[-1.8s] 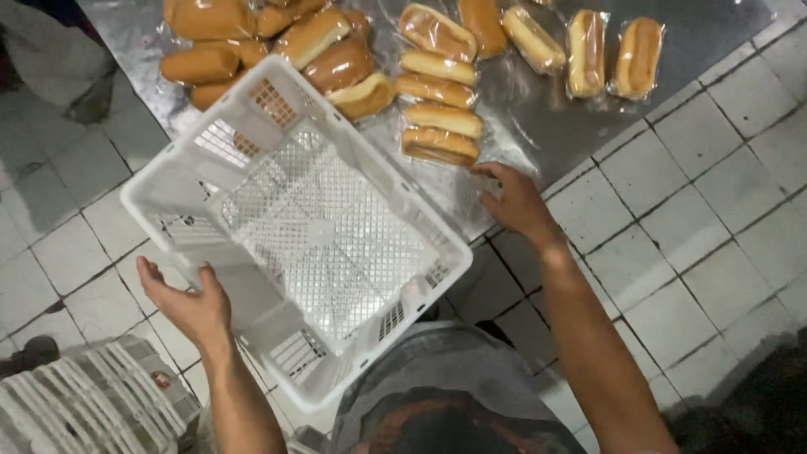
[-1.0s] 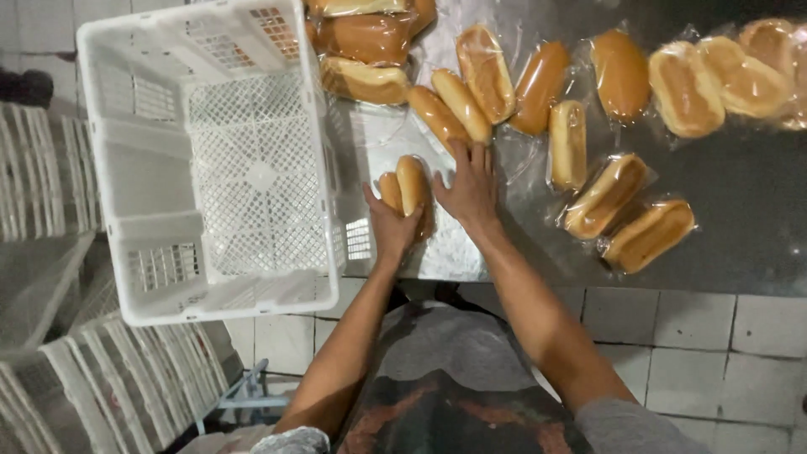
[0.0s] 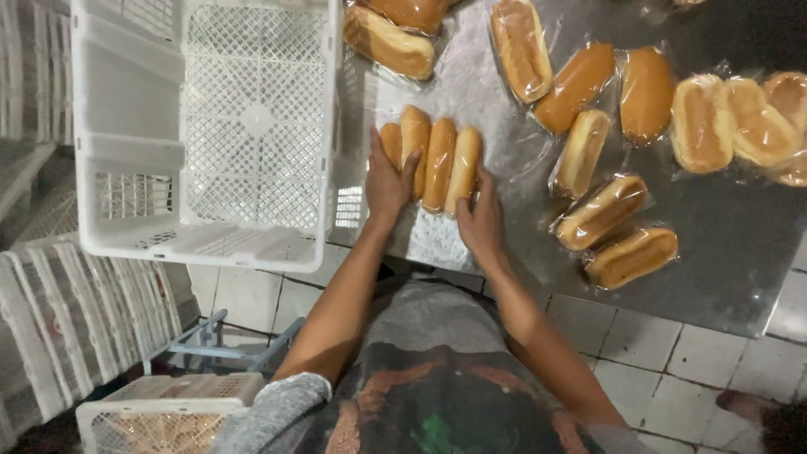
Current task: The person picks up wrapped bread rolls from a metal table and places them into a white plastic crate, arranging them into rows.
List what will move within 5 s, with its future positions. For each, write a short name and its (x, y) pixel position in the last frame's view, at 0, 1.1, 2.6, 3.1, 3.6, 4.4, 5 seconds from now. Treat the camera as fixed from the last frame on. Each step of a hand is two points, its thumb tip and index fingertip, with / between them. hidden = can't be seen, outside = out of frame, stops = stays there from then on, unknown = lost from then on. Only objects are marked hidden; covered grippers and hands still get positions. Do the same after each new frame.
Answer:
bunch of wrapped bread rolls: (429, 160) (422, 164) (215, 211) (183, 216) (179, 209) stops
wrapped bread roll: (581, 153) (578, 165) (243, 209) (204, 215) hidden hidden hidden
wrapped bread roll: (601, 211) (601, 211) hidden hidden (606, 198) (475, 186) (419, 145)
wrapped bread roll: (632, 257) (632, 257) (632, 257) (632, 257) (632, 257) (548, 202) (446, 153)
wrapped bread roll: (575, 87) (575, 87) (575, 87) (575, 87) (575, 87) (575, 87) (554, 151)
left hand: (421, 150)/(371, 126) (434, 165)/(359, 132) (197, 173)/(201, 160) (147, 192)/(215, 180) (207, 203)/(276, 189) (482, 171)/(488, 181) (462, 168)/(429, 156)
right hand: (459, 202)/(478, 166) (561, 184)/(617, 166) (243, 188)/(273, 199) (223, 195)/(261, 193) (560, 174)/(598, 166) (554, 221)/(585, 197) (537, 163)/(567, 151)

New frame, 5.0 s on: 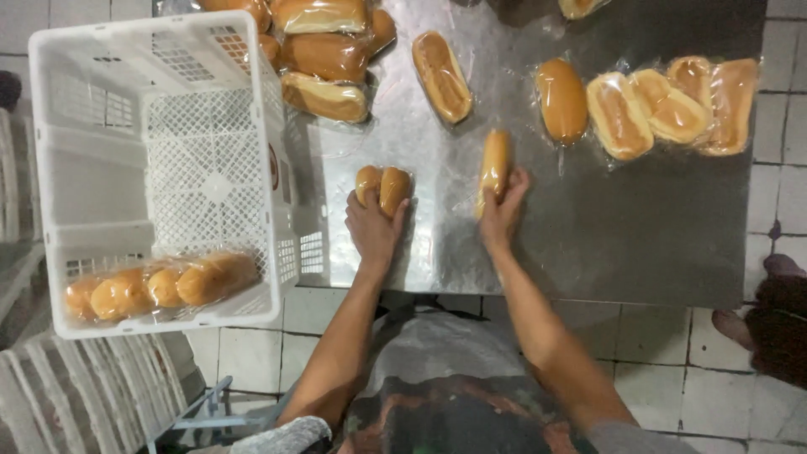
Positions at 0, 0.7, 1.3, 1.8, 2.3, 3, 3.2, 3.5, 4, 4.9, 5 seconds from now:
wrapped bread roll: (368, 187) (351, 185) (357, 180) (355, 202) hidden hidden hidden hidden hidden hidden hidden
wrapped bread roll: (395, 189) (373, 183) (379, 179) (379, 200) hidden hidden hidden hidden hidden hidden hidden
wrapped bread roll: (494, 170) (398, 189) (401, 182) (402, 200) hidden hidden hidden hidden hidden hidden hidden
wrapped bread roll: (441, 77) (474, 159) (422, 203) (422, 198) hidden hidden hidden hidden hidden hidden hidden
bunch of wrapped bread rolls: hidden hidden hidden hidden (232, 220) (135, 255) (154, 286) (176, 286) (173, 278) (194, 281) (192, 283)
wrapped bread roll: (561, 100) (561, 100) (525, 142) (483, 190) stops
left hand: (411, 201)/(380, 195) (411, 196)/(364, 195) (429, 198)/(370, 187) (415, 216)/(373, 207) (281, 267)/(213, 228) (122, 260)/(163, 221) (166, 260)/(195, 282) (192, 256)/(210, 279) (160, 266)/(196, 252) (193, 298)/(208, 271) (189, 293)/(203, 268)
right hand: (481, 183)/(506, 168) (463, 188)/(484, 176) (520, 171)/(545, 152) (412, 236)/(436, 202) (273, 281)/(297, 203) (253, 287)/(274, 233) (162, 337)/(174, 261) (189, 300)/(213, 248) (179, 298)/(222, 250) (203, 309)/(205, 268) (210, 310)/(206, 273)

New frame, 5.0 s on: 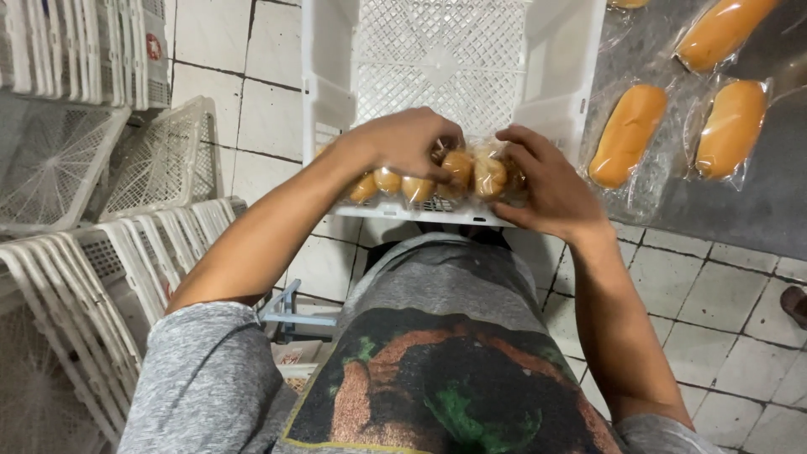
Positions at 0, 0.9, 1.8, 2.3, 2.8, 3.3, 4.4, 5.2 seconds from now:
bunch of wrapped bread rolls: (483, 173) (493, 169) (492, 174) (500, 182) (514, 170) stops
wrapped bread roll: (627, 135) (627, 135) (627, 135) (627, 135) (639, 125) (582, 123) (581, 73) (581, 82)
wrapped bread roll: (730, 127) (730, 127) (730, 127) (730, 127) (730, 127) (730, 127) (648, 88) (654, 101)
wrapped bread roll: (725, 30) (725, 30) (725, 30) (725, 30) (725, 30) (725, 30) (683, 108) (696, 109)
wrapped bread roll: outside outside outside outside outside outside outside (754, 107)
wrapped bread roll: hidden hidden (542, 189) (759, 141) (673, 112) (622, 109) (627, 63) (624, 71)
left hand: (458, 184)/(459, 159) (401, 162)/(413, 147) (505, 186)/(507, 148) (508, 190)/(518, 165) (688, 123)/(627, 81) (679, 132)/(596, 107) (706, 93)/(601, 64) (685, 102)/(598, 66)
right hand: (492, 208)/(501, 163) (488, 176)/(493, 150) (543, 220)/(535, 148) outside (743, 152)/(737, 129) (625, 193)/(651, 103) (673, 126)/(693, 80) (742, 139)/(801, 97)

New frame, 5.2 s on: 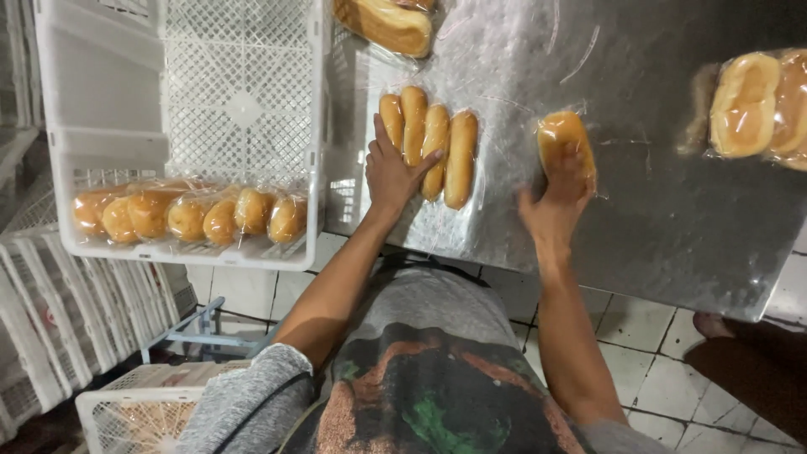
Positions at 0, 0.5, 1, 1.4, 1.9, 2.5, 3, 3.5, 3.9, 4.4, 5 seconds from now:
wrapped bread roll: (567, 151) (487, 165) hidden hidden hidden hidden hidden hidden hidden hidden hidden
bunch of wrapped bread rolls: hidden (457, 159) (219, 77) (233, 162) (208, 167) (175, 168) (159, 157) stops
wrapped bread roll: (385, 25) (385, 25) (385, 25) (385, 25) (385, 25) (364, 6) (386, 141) (388, 130) (390, 134) (387, 160) (206, 118)
wrapped bread roll: hidden hidden outside outside outside outside outside (402, 50) (396, 126) (417, 157) (230, 122)
wrapped bread roll: hidden hidden hidden hidden hidden hidden hidden outside outside (433, 103) (434, 136)
left hand: (444, 153)/(374, 116) (442, 169)/(381, 129) (62, 83)/(25, 26) (163, 122)/(161, 120) (138, 161)/(174, 131) (134, 144)/(168, 106) (385, 123)/(385, 122) (369, 128)/(383, 119) (400, 118)/(389, 116) (429, 180)/(408, 160) (173, 100)/(186, 79)
right hand: (529, 184)/(557, 150) (485, 173)/(495, 160) (135, 95)/(182, 63) (179, 123)/(224, 162) (173, 175)/(201, 151) (358, 12)/outside (428, 126)/(418, 126) (423, 80)/(436, 56) (441, 32)/outside (448, 120)/(455, 92) (250, 215)/(247, 116)

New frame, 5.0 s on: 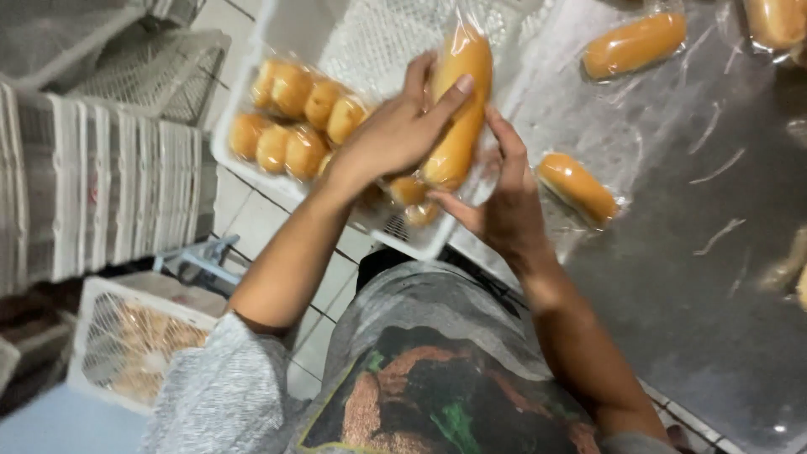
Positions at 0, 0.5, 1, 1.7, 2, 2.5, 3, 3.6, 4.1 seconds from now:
wrapped bread roll: (448, 101) (414, 149) (403, 143) (402, 132) stops
wrapped bread roll: (460, 111) (440, 148) (431, 151) stops
wrapped bread roll: (576, 187) (576, 187) (576, 187) (576, 177) (619, 174) (532, 154) (575, 91) (558, 93) (557, 71)
wrapped bread roll: (633, 45) (633, 45) (633, 45) (633, 45) (633, 45) (629, 53) (571, 120) (550, 115) (554, 92)
wrapped bread roll: hidden hidden hidden hidden hidden outside (712, 115) (569, 134) (577, 102)
wrapped bread roll: hidden hidden hidden hidden hidden hidden outside outside (619, 99)
left hand: (468, 82)/(433, 56) (447, 125)/(440, 119) (411, 102)/(392, 112) (410, 85)/(430, 103) (587, 154)/(592, 120) (537, 167)/(503, 145) (596, 120)/(534, 91) (598, 127)/(513, 100) (610, 101)/(518, 77)
right hand: (429, 199)/(496, 117) (429, 147)/(460, 184) (391, 164)/(435, 115) (551, 200)/(587, 158) (599, 177)/(626, 175) (653, 52)/(657, 11) (627, 146)/(611, 101) (587, 107)/(567, 116) (608, 148)/(618, 98)

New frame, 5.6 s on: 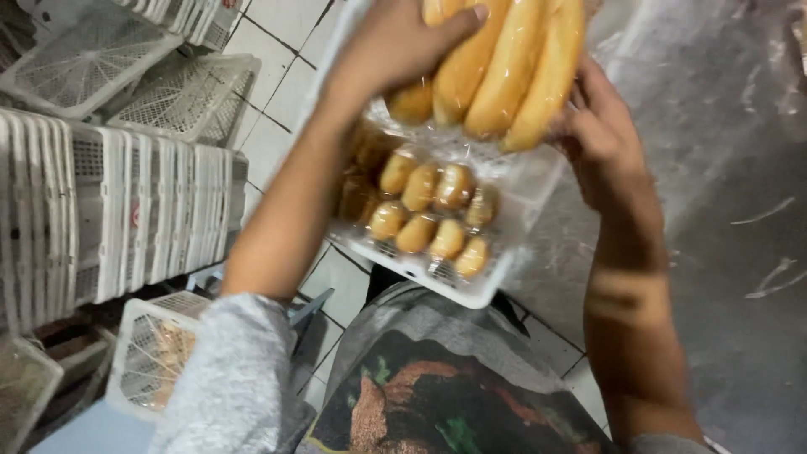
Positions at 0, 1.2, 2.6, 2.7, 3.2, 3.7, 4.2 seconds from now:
bunch of wrapped bread rolls: (492, 69) (402, 120) (393, 103) stops
wrapped bread roll: hidden hidden (713, 187) (725, 183) (656, 187) (535, 104) (484, 151)
wrapped bread roll: hidden hidden outside outside (678, 175) (560, 127) (519, 153)
left hand: (478, 13)/(462, 0) (436, 109)/(431, 114) (715, 171)/(703, 175) (727, 167)/(720, 171) (638, 176)/(653, 169) (539, 132)/(539, 51) (518, 113)/(513, 115)
right hand: (553, 130)/(539, 37) (454, 147)/(472, 109) outside outside (768, 249)/(791, 201) (534, 195)/(593, 141) (521, 142)/(528, 153)

